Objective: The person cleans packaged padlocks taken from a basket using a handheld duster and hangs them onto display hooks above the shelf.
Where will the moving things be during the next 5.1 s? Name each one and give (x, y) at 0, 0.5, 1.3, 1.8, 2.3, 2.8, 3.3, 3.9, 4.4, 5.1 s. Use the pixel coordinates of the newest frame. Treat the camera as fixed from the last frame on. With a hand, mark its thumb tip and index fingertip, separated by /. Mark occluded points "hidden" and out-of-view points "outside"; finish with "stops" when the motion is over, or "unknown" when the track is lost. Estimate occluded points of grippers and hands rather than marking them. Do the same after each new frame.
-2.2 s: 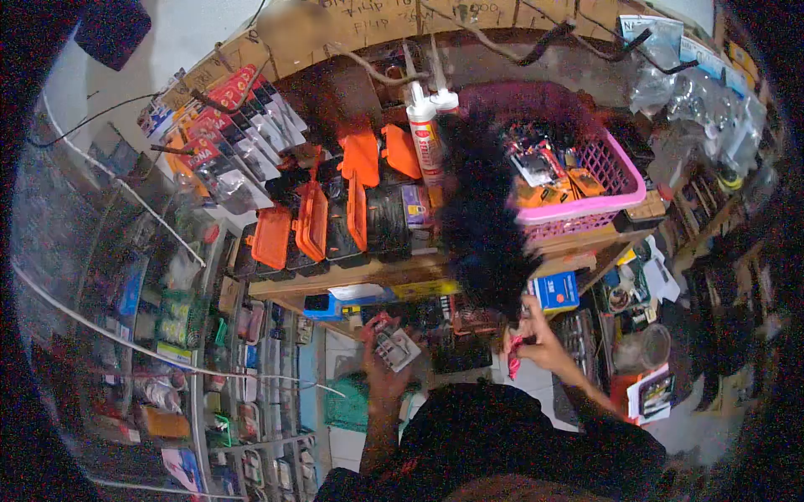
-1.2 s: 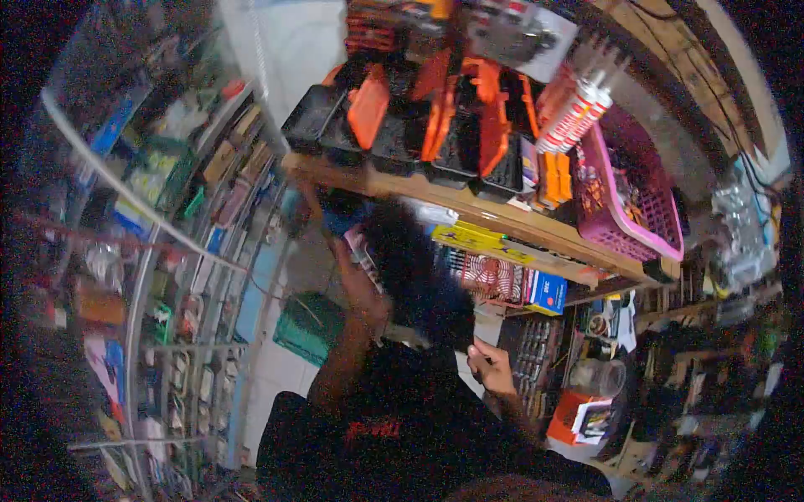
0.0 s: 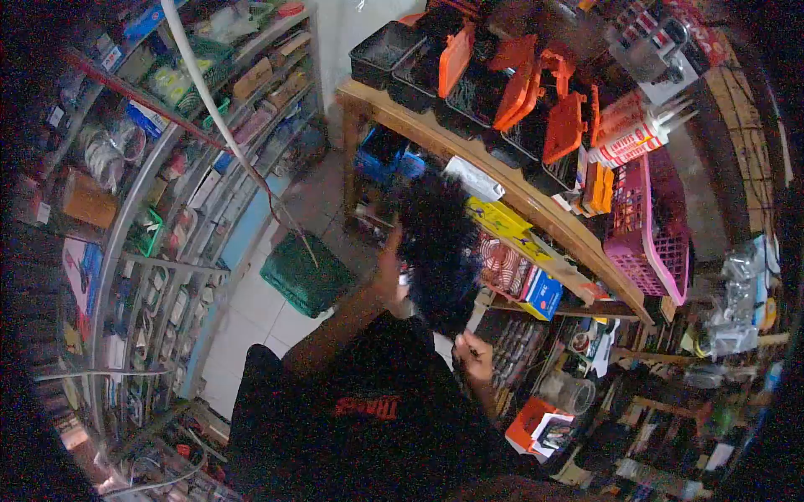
black feather duster with pink handle: (440, 257) (418, 266) (411, 269) (401, 271) (425, 248) (411, 239) (423, 235) (383, 255) (392, 268) (410, 262)
padlock in red HONA pack: hidden hidden hidden (421, 223) hidden hidden hidden (401, 212) (388, 214) (388, 224)
left hand: (369, 205)/(406, 207) (375, 206)/(405, 204) (377, 207)/(420, 207) (393, 209)/(435, 214) (381, 205)/(428, 202) (400, 209)/(442, 214) (386, 198)/(427, 197) (372, 202)/(414, 199) (371, 202)/(412, 210) (364, 210)/(386, 201)
right hand: (457, 339)/(454, 346) (459, 352)/(456, 357) (464, 351)/(460, 361) (461, 347)/(459, 363) (462, 334)/(460, 355) (447, 330)/(448, 346) (445, 329)/(448, 346) (443, 324)/(446, 343) (451, 336)/(454, 353) (461, 349)/(465, 365)

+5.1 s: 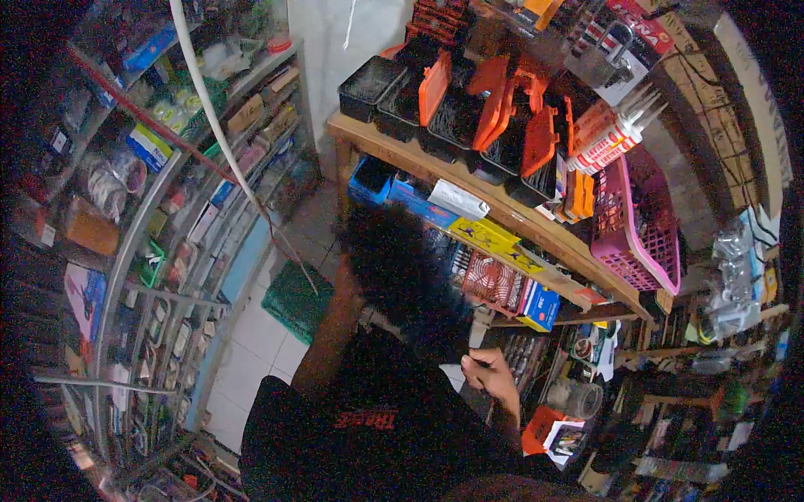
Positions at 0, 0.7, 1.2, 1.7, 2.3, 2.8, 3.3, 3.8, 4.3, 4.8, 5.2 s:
black feather duster with pink handle: (406, 282) (425, 261) (424, 267) (654, 258) (652, 225) (652, 225) (652, 225) (652, 225) (670, 238) (674, 240) (677, 243)
padlock in red HONA pack: (382, 245) (381, 254) (383, 259) (395, 249) (515, 180) (658, 41) (631, 57) (640, 61) stops
left hand: (359, 234)/(380, 226) (357, 227)/(399, 212) (376, 234)/(409, 231) (371, 231)/(389, 228) (531, 161)/(515, 126) (671, 31)/outside (621, 60)/(583, 1) (642, 214)/(650, 179) (685, 245)/(679, 234) (620, 225)/(623, 204) (633, 221)/(644, 192)
right hand: (461, 359)/(466, 374) (450, 343)/(446, 348) (447, 351)/(448, 354) (644, 331)/(653, 318) (617, 236)/(624, 189) (668, 85)/(656, 63) (617, 146)/(624, 119) (636, 236)/(643, 228) (689, 267)/(691, 261) (680, 268)/(681, 263) (679, 271)/(681, 264)

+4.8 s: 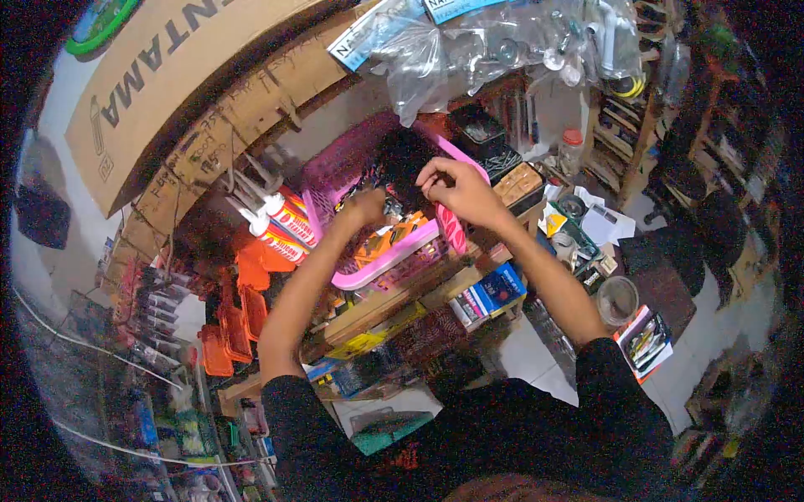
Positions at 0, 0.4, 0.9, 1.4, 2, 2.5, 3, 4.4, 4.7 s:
black feather duster with pink handle: (412, 169) (415, 166) (408, 172) (441, 204) (380, 370) (378, 388) (353, 410) (332, 444) (339, 429)
padlock in red HONA pack: hidden (365, 197) (299, 308) (358, 385) (320, 399) (319, 429) (308, 447) hidden hidden
left hand: (390, 222)/(376, 204) (373, 222)/(351, 191) (278, 305)/(291, 295) (342, 396)/(354, 373) (307, 418)/(303, 395) (302, 442)/(298, 412) (296, 459)/(292, 431) (284, 491)/(291, 468) (284, 482)/(284, 461)
right hand: (430, 191)/(426, 185) (431, 196)/(425, 187) (437, 185)/(427, 169) (465, 302)/(466, 274) (455, 394)/(444, 385) (452, 394)/(459, 392) (414, 410)/(424, 406) (375, 434)/(384, 434) (385, 417)/(393, 417)

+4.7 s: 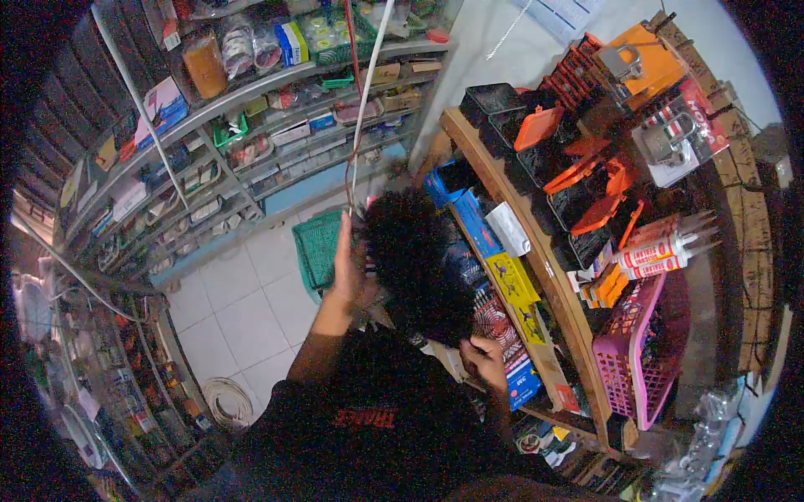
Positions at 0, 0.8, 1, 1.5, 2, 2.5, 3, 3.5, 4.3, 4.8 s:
black feather duster with pink handle: (417, 266) (414, 280) (412, 277) (409, 278) (406, 272) (435, 240) (607, 261) (627, 276) (616, 299) (607, 285)
padlock in red HONA pack: hidden hidden hidden hidden hidden hidden (582, 179) (711, 149) (723, 141) (709, 126)
left hand: (359, 227)/(393, 221) (368, 249)/(387, 252) (375, 289)/(386, 277) (337, 220)/(386, 223) (335, 222)/(382, 227) (389, 174)/(428, 166) (597, 157)/(595, 153) (741, 128)/(731, 122) (751, 128)/(741, 124) (733, 103)/(724, 108)
right hand: (463, 344)/(464, 354) (468, 348)/(471, 354) (466, 353)/(470, 345) (456, 355)/(461, 351) (453, 345)/(460, 359) (475, 334)/(478, 354) (548, 355)/(544, 365) (562, 360)/(552, 372) (564, 369)/(553, 378) (562, 360)/(549, 371)

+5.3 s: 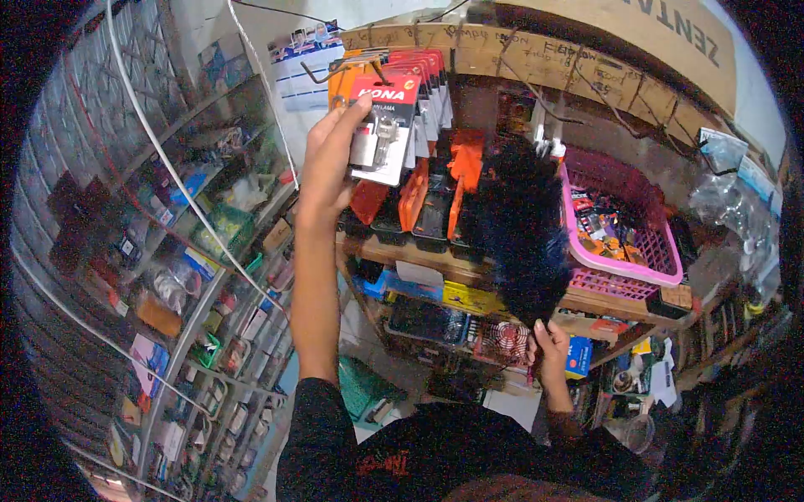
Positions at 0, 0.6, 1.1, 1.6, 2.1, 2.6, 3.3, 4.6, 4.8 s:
black feather duster with pink handle: (525, 238) (648, 235) (673, 270) (664, 295) (660, 285) (530, 309) (387, 351) (380, 344) (368, 367)
padlock in red HONA pack: hidden hidden (609, 221) (593, 216) (619, 198) (473, 302) hidden (324, 340) (318, 320)
left hand: (365, 97)/(375, 111) (462, 156)/(436, 136) (618, 214)/(601, 203) (594, 222)/(588, 182) (619, 194)/(612, 183) (460, 288)/(473, 285) (313, 338)/(333, 315) (320, 341)/(318, 320) (299, 332)/(318, 312)
right hand: (538, 324)/(534, 332) (644, 305)/(632, 305) (672, 331)/(666, 317) (659, 367)/(654, 354) (652, 358)/(647, 347) (569, 385)/(571, 389) (459, 390)/(454, 384) (436, 390)/(439, 394) (435, 397)/(440, 398)

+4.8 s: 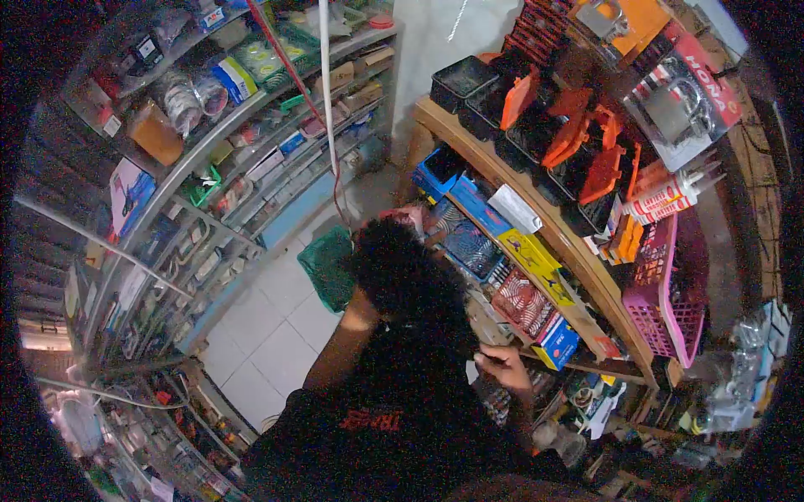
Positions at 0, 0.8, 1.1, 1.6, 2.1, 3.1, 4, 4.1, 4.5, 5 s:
black feather duster with pink handle: (415, 286) (450, 276) (456, 308) (476, 354) (501, 368) (492, 334) (500, 343) (501, 346) (500, 353) (494, 352)
padlock in red HONA pack: (404, 221) (413, 270) (426, 296) (447, 337) (465, 373) hidden hidden hidden hidden hidden
left hand: (377, 231)/(408, 210) (409, 262)/(412, 232) (441, 267)/(476, 259) (480, 335)/(492, 311) (454, 354)/(486, 344) (487, 316)/(514, 301) (476, 322)/(506, 318) (482, 325)/(507, 317) (486, 327)/(523, 327) (484, 331)/(513, 324)
right hand: (477, 352)/(479, 354) (495, 360)/(499, 375) (509, 384)/(506, 393) (518, 413)/(519, 415) (531, 420)/(528, 425) (521, 404)/(518, 409) (529, 411)/(530, 421) (532, 408)/(531, 417) (531, 414)/(527, 420) (526, 411)/(522, 415)

